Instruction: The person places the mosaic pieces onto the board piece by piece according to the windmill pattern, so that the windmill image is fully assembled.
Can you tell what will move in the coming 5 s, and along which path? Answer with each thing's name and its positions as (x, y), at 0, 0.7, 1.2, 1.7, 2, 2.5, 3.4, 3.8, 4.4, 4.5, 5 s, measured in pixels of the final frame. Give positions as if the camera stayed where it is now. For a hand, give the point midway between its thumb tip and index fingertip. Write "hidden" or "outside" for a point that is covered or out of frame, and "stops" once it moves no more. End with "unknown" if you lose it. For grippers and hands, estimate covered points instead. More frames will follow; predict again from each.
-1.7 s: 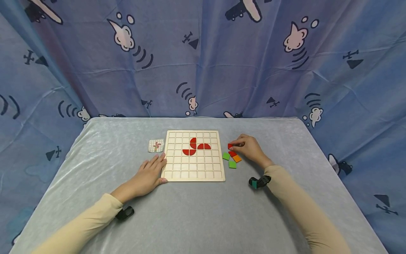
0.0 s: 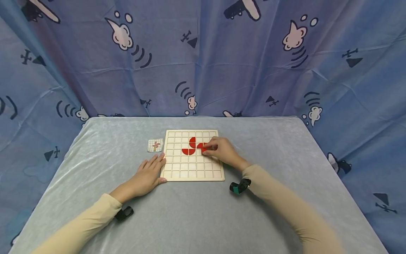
right hand: (209, 150) (205, 152) (205, 152) (205, 152) (205, 152) (205, 152) (205, 150) (215, 142) (234, 146) (235, 146) (238, 149)

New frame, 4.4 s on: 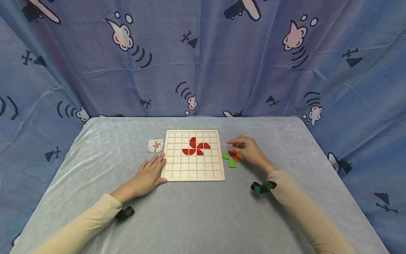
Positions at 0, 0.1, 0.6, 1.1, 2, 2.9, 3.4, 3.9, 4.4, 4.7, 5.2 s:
right hand: (234, 146) (236, 146) (238, 149) (237, 151) (238, 151) (241, 152) stops

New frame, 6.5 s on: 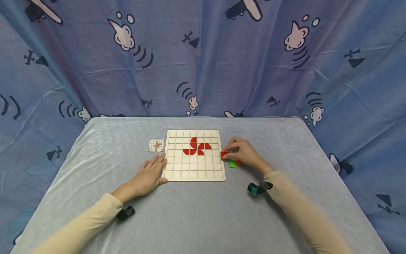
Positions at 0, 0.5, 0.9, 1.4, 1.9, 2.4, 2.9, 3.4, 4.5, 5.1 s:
red quarter-circle mosaic tile: (224, 155) (211, 158) (204, 158) (201, 158) stops
right hand: (229, 155) (217, 158) (210, 157) (207, 158) (206, 159) (206, 159) (207, 157) (207, 158) (236, 152) (235, 156)

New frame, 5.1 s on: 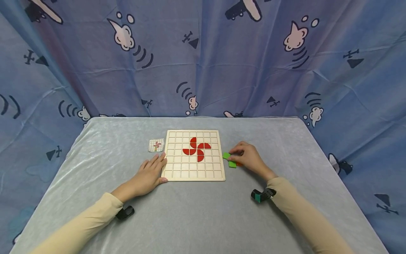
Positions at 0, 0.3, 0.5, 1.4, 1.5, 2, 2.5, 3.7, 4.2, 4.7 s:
green square mosaic tile: (226, 155) (227, 154) (227, 154) (225, 152) (222, 153) (216, 155) (204, 158) (193, 158) stops
right hand: (235, 156) (235, 155) (235, 155) (233, 153) (231, 154) (224, 156) (213, 158) (202, 158) stops

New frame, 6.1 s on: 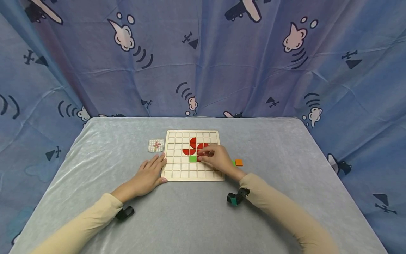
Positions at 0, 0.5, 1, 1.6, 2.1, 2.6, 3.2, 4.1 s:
orange square mosaic tile: (239, 162) (239, 162) (239, 162) (239, 162) (239, 163) (238, 162) (237, 160) (216, 163)
right hand: (205, 156) (226, 150) (243, 156) (247, 162) (247, 162) (247, 162) (245, 160) (225, 164)

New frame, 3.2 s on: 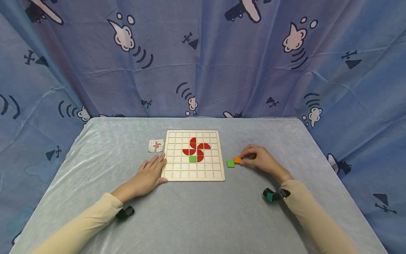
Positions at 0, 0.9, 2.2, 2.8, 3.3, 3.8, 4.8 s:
orange square mosaic tile: (237, 160) (216, 163) (196, 166) stops
right hand: (245, 160) (225, 164) (206, 166) (203, 165) stops

